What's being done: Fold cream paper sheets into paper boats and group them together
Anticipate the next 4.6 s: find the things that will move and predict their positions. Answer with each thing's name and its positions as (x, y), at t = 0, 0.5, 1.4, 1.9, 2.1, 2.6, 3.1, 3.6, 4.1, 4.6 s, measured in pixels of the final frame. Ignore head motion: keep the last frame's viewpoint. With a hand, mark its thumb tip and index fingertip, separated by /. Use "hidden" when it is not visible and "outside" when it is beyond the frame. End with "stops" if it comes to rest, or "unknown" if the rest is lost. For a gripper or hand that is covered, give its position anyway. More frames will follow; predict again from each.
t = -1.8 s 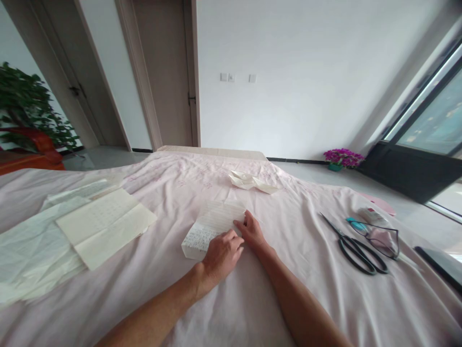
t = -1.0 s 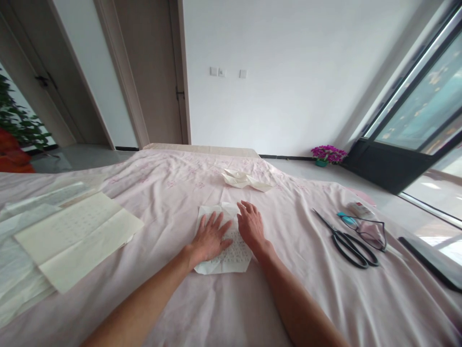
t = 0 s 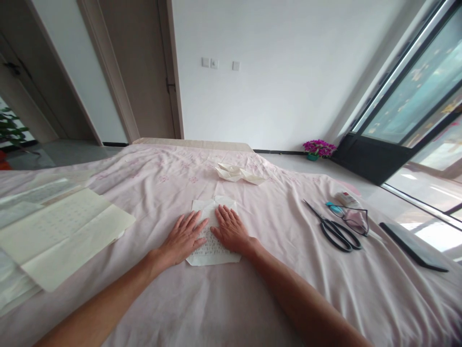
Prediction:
small cream paper sheet with handwriting: (212, 234) (209, 234) (215, 218) (214, 208) (214, 208) (215, 209) (215, 207) (214, 202) (219, 214) (223, 231)
left hand: (204, 239)/(208, 221) (188, 265)/(202, 245) (196, 234)/(205, 229) (197, 209)/(194, 215) (197, 212)/(192, 203) (197, 216)/(194, 201) (208, 221)/(214, 217) (201, 205)/(203, 205) (205, 216)/(201, 206) (216, 223)/(224, 217)
right hand: (212, 229)/(216, 211) (213, 229)/(215, 211) (244, 235)/(231, 222) (231, 209)/(234, 211) (233, 209)/(237, 197) (234, 211)/(236, 197) (235, 205)/(231, 202) (233, 202)/(230, 194) (231, 206)/(236, 195) (228, 216)/(223, 202)

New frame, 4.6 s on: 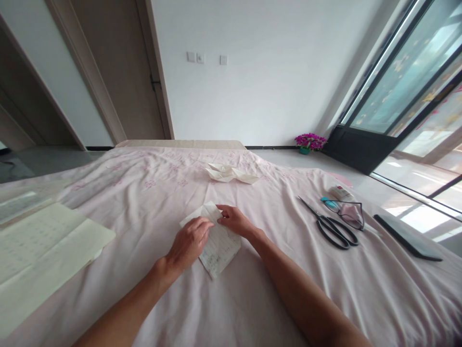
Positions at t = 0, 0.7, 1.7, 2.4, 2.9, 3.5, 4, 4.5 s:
small cream paper sheet with handwriting: (215, 239) (221, 244) (213, 233) (211, 233) (207, 228) (211, 232) (210, 225) (205, 223)
left hand: (206, 231)/(215, 224) (221, 248)/(221, 224) (209, 234)/(209, 216) (207, 234)/(208, 216) (184, 239)/(188, 226) (195, 246)/(208, 233) (194, 248)/(205, 236) (188, 237)/(186, 242)
right hand: (219, 221)/(213, 206) (238, 244)/(235, 240) (210, 207)/(207, 204) (210, 223)/(212, 208) (221, 214)/(218, 207) (230, 225)/(231, 211) (234, 231)/(222, 220) (220, 225)/(224, 228)

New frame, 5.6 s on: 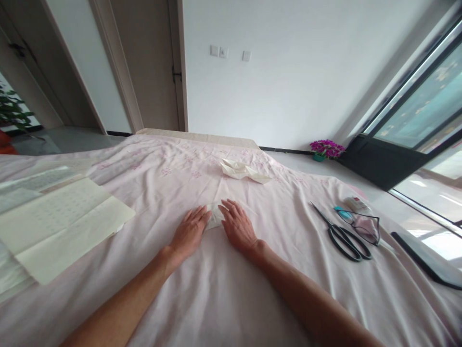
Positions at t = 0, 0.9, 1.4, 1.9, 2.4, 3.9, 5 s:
small cream paper sheet with handwriting: (214, 216) (212, 215) (214, 212) (201, 204) (199, 216) (196, 212) (208, 237)
left hand: (201, 224)/(212, 214) (202, 223)/(199, 213) (206, 218)/(199, 205) (202, 218)/(206, 217) (187, 236)/(197, 229) (184, 239)/(197, 231) (187, 235)/(198, 236)
right hand: (224, 221)/(218, 207) (223, 213)/(226, 199) (223, 215)/(230, 194) (226, 218)/(228, 194) (215, 232)/(212, 230) (215, 218)/(217, 220) (208, 219)/(211, 200)

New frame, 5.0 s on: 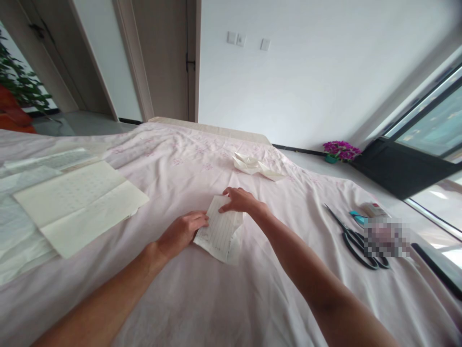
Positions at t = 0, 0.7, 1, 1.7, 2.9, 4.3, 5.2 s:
small cream paper sheet with handwriting: (219, 229) (223, 236) (224, 236) (221, 242) (219, 243) (221, 245) (223, 246)
left hand: (200, 226)/(210, 227) (208, 240)/(212, 227) (209, 239)/(215, 224) (205, 233)/(212, 223) (201, 231)/(210, 224) (204, 228)/(212, 218) (209, 234)/(231, 226)
right hand: (220, 212)/(224, 194) (226, 215)/(226, 208) (231, 216)/(231, 212) (229, 218)/(220, 216) (226, 224)/(219, 224) (231, 223)/(227, 222) (238, 236)/(228, 227)

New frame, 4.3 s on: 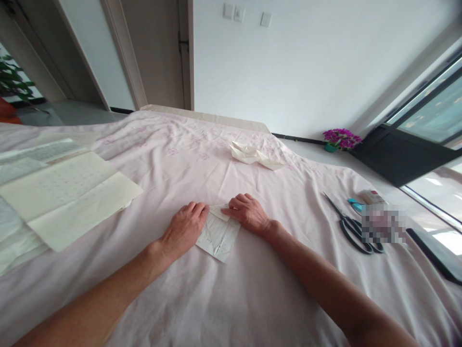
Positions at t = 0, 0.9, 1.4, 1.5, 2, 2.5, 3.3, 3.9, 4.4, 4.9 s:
small cream paper sheet with handwriting: (218, 234) (221, 236) (224, 233) (224, 233) (225, 224) (223, 213) (226, 201) (227, 198) (228, 197) (232, 196)
left hand: (201, 218)/(209, 209) (206, 224)/(228, 215) (205, 226)/(225, 218) (205, 225)/(225, 218) (206, 218)/(220, 214) (206, 213)/(218, 209) (208, 209)/(214, 208) (213, 205)/(212, 206) (216, 205)/(213, 205) (221, 209)/(235, 206)
right hand: (228, 213)/(224, 212) (235, 225)/(225, 217) (247, 214)/(234, 203) (249, 210)/(236, 202) (234, 192)/(236, 193) (230, 215)/(221, 206) (233, 210)/(237, 217) (234, 209)/(237, 215) (236, 209)/(239, 215) (238, 207)/(242, 214)

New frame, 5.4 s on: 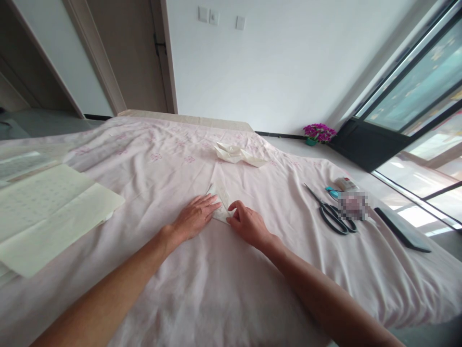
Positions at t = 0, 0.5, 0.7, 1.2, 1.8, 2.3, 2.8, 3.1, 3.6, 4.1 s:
small cream paper sheet with handwriting: (222, 205) (223, 203) (223, 203) (226, 207) (223, 205) (208, 201) (212, 208) stops
left hand: (214, 212)/(223, 205) (220, 217)/(225, 204) (219, 218)/(225, 204) (219, 216)/(225, 201) (217, 215)/(219, 206) (217, 218)/(223, 207) (215, 227)/(216, 207) (206, 218)/(209, 206) (193, 202)/(188, 182) (194, 202)/(199, 196)
right hand: (231, 219)/(230, 211) (229, 222)/(223, 221) (231, 228)/(225, 225) (254, 236)/(241, 234) (234, 206)/(230, 201) (224, 200)/(217, 200) (221, 207)/(224, 199) (219, 207)/(222, 198) (219, 205)/(221, 200) (220, 203)/(219, 203)

